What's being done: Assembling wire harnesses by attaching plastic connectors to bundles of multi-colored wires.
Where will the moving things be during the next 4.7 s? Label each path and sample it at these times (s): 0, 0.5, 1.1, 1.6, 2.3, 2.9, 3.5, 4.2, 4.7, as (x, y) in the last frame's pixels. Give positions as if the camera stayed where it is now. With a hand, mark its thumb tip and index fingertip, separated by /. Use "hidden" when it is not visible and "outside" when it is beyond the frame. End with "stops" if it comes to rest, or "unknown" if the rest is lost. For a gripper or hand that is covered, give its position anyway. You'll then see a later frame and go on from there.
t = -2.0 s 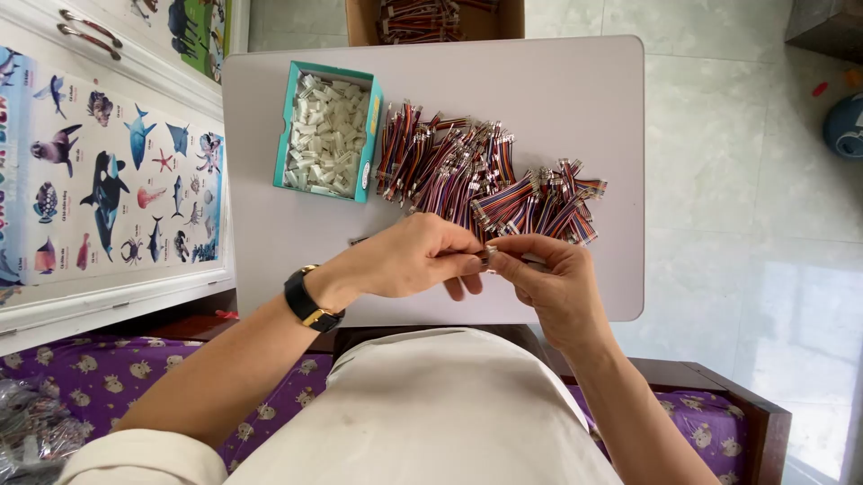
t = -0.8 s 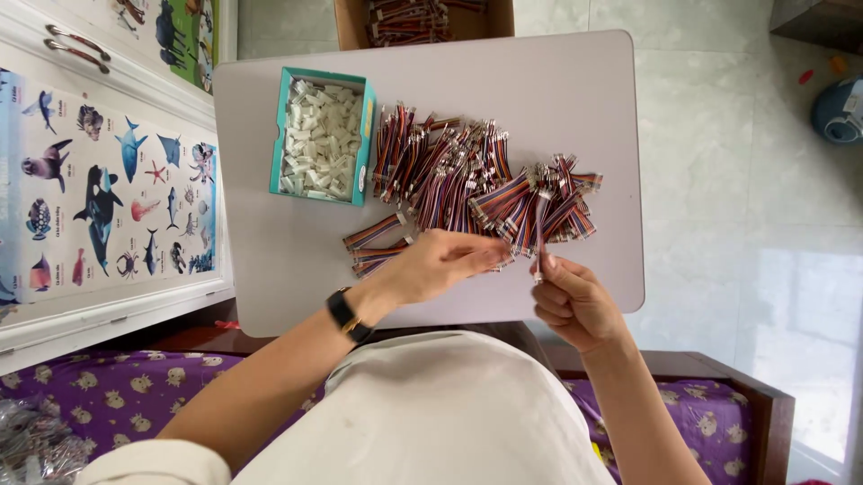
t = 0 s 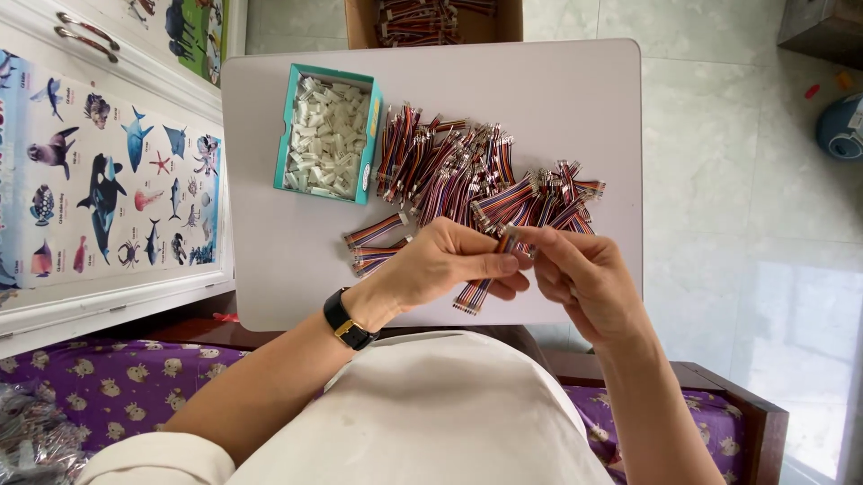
multicolored ribbon cable: (485, 271) (454, 257) (451, 276) (453, 278) (452, 275) (454, 262) (451, 256) (442, 253) (450, 237)
white plastic connector: hidden (513, 249) (490, 270) (497, 268) (497, 268) (494, 257) (491, 254) (482, 257) (489, 244)
left hand: (509, 262)/(525, 261) (480, 235)/(491, 236) (479, 272)/(489, 270) (484, 288)/(491, 288) (478, 282)/(485, 281) (486, 274)/(480, 280) (475, 267)/(470, 287) (469, 263)/(455, 281) (466, 250)/(457, 251)
right hand: (544, 233)/(521, 236) (529, 250)/(499, 216) (505, 272)/(498, 257) (510, 263)/(496, 248) (514, 268)/(497, 249) (503, 264)/(497, 244) (495, 261)/(493, 248) (481, 262)/(479, 249) (492, 250)/(492, 238)

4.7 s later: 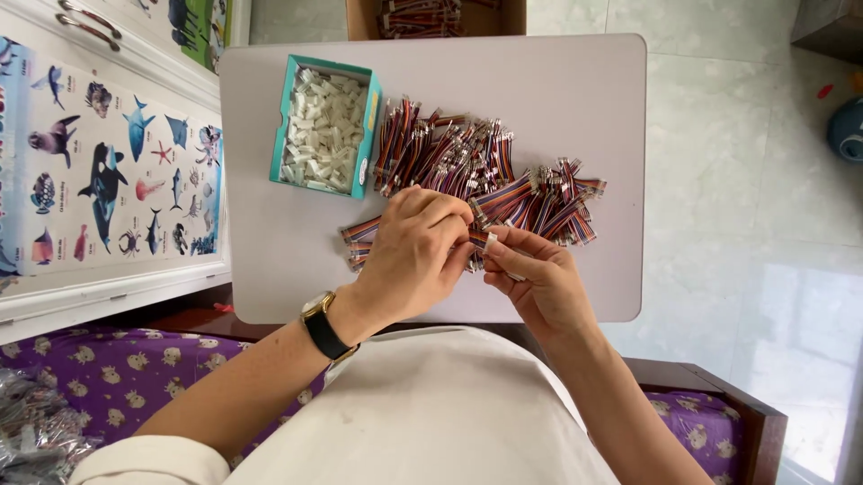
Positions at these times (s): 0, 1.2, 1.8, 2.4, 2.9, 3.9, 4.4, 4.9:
multicolored ribbon cable: (452, 234) (382, 230) (358, 233) stops
multicolored ribbon cable: hidden (539, 214) (514, 194) (480, 256) (465, 247) (441, 278) (440, 274) (438, 266)
white plastic connector: (491, 241) (418, 244) hidden hidden hidden hidden hidden hidden
left hand: (468, 246)/(459, 248) (404, 234)/(398, 226) (497, 218)/(480, 240) (506, 238)/(519, 242) (487, 221)/(496, 235) (478, 273)/(473, 286) (479, 272)/(477, 281) (480, 262)/(480, 271)
right hand: (494, 247)/(494, 235) (540, 208)/(524, 218) (505, 218)/(493, 218) (536, 224)/(517, 214) (528, 213)/(501, 197) (524, 254)/(508, 238) (520, 255)/(504, 240) (513, 253)/(503, 236)

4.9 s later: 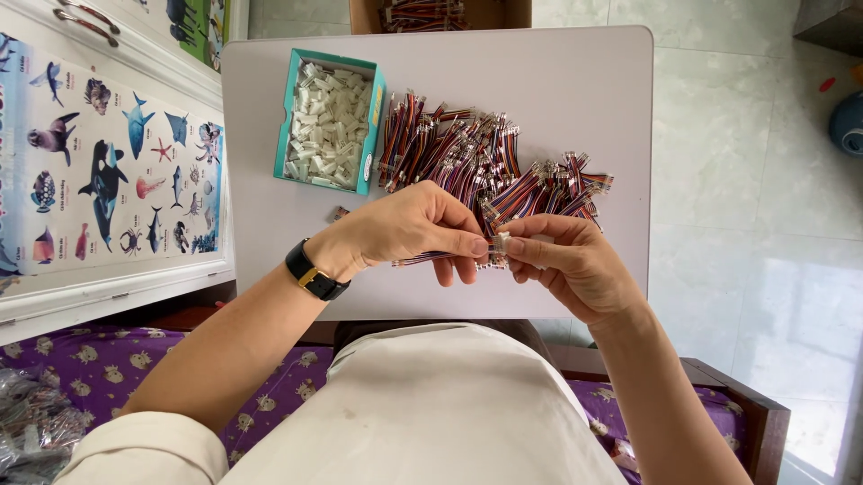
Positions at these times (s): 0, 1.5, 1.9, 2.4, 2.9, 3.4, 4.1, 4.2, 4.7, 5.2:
multicolored ribbon cable: (442, 255) (441, 242) (373, 218) (360, 218) stops
multicolored ribbon cable: hidden hidden hidden (523, 193) (502, 227) (499, 240) (484, 249) (511, 248) (491, 218) (495, 272)
multicolored ribbon cable: hidden hidden hidden hidden hidden hidden (469, 194) (440, 144) (463, 194) (463, 194)
white plastic connector: (500, 244) (484, 240) (442, 227) (390, 212) stops
left hand: (484, 252)/(483, 261) (474, 248)/(459, 272) (427, 218)/(427, 211) (503, 216)/(497, 220) (459, 156)/(485, 197) (449, 169)/(482, 211) (475, 187)/(491, 185) (445, 160)/(465, 157) (499, 218)/(513, 217) (520, 253)/(532, 257)
right hand: (516, 245)/(506, 228) (485, 246)/(486, 234) (518, 239)/(525, 253) (513, 220)/(498, 221) (523, 248)/(516, 260) (523, 269)/(508, 276) (501, 278)/(494, 288) (521, 273)/(513, 280) (495, 258)/(490, 264) (527, 216)/(513, 219)

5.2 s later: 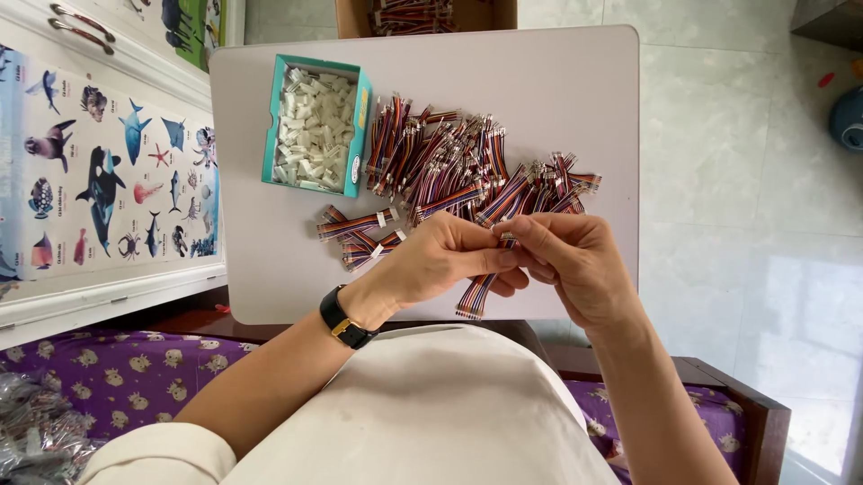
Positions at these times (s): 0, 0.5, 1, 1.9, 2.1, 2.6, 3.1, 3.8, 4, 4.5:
multicolored ribbon cable: (484, 278) (466, 237) (446, 260) (433, 269) (433, 269) (440, 263) (442, 266) (436, 261) (435, 258) (450, 270)
white plastic connector: hidden (537, 231) (514, 228) (494, 255) (493, 257) (492, 255) (488, 262) (480, 259) (480, 252) (496, 258)
left hand: (509, 259)/(521, 262) (487, 225)/(502, 226) (474, 250)/(484, 251) (467, 265)/(472, 271) (468, 269)/(476, 274) (474, 267)/(484, 273) (470, 274)/(482, 276) (471, 264)/(467, 286) (472, 261)/(471, 282) (484, 251)/(489, 268)
right hand: (515, 221)/(501, 224) (544, 220)/(513, 188) (524, 222)/(492, 207) (511, 255)/(497, 238) (511, 255)/(494, 237) (511, 259)/(499, 240) (506, 264)/(493, 246) (483, 264)/(483, 251) (484, 257)/(485, 245) (526, 262)/(515, 251)

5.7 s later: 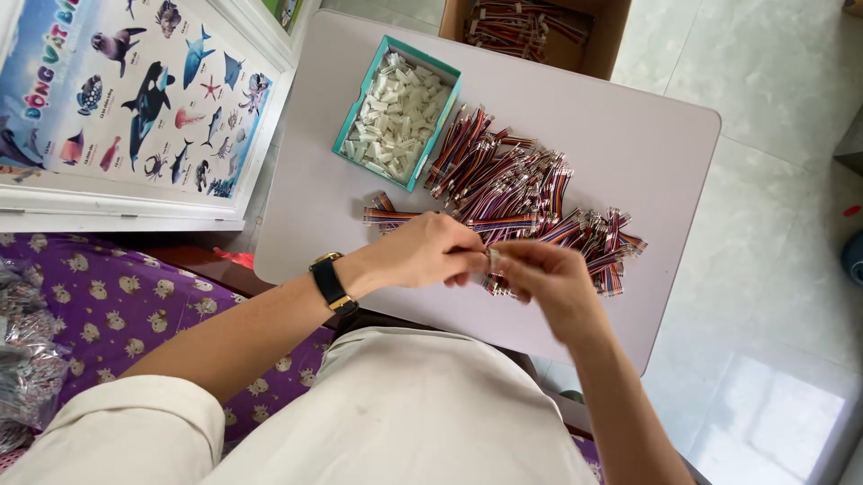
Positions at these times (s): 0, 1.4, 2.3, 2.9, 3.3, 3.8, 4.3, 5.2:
multicolored ribbon cable: (452, 256) (439, 219) (439, 219) (439, 219) hidden hidden hidden hidden
multicolored ribbon cable: (502, 224) (525, 281) (489, 270) (493, 294) (478, 280) (475, 280) (487, 271) (479, 262)
white plastic connector: (491, 259) (456, 219) (456, 219) (456, 219) hidden hidden hidden hidden
white plastic connector: hidden hidden (552, 260) (522, 275) (528, 280) (529, 279) (533, 269) (521, 273)
left hand: (487, 264)/(474, 282) (552, 272)/(562, 282) (514, 263)/(520, 274) (523, 298)/(530, 306) (516, 287)/(511, 296) (514, 287)/(517, 293) (524, 284)/(520, 291) (505, 274)/(495, 290)
right hand: (498, 266)/(495, 251) (567, 238)/(551, 232) (551, 258)/(530, 231) (534, 280)/(524, 255) (546, 282)/(530, 264) (544, 281)/(538, 263) (536, 272)/(536, 262) (523, 276)/(522, 266)

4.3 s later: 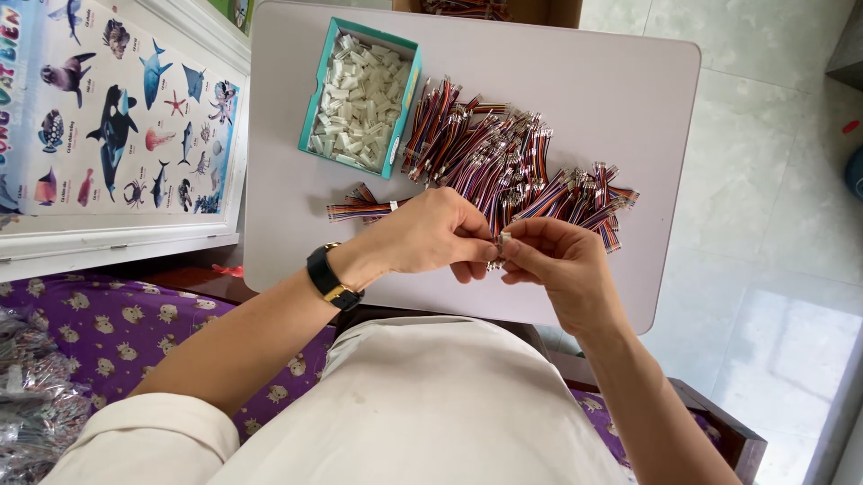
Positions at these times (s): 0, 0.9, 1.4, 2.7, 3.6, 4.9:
multicolored ribbon cable: (456, 251) (448, 242) (468, 227) (453, 222) (393, 206) (360, 221)
white plastic connector: (504, 241) (493, 247) (507, 223) (495, 220) (432, 203) (399, 234)
left hand: (494, 258)/(492, 266) (475, 251)/(468, 269) (494, 235)/(494, 222) (482, 229)/(475, 234) (425, 211)/(413, 217) (407, 206)/(402, 200)
right hand: (509, 243)/(509, 233) (496, 250)/(495, 239) (511, 230)/(511, 222) (499, 226)/(499, 219) (435, 210)/(437, 201) (473, 34)/(451, 39)

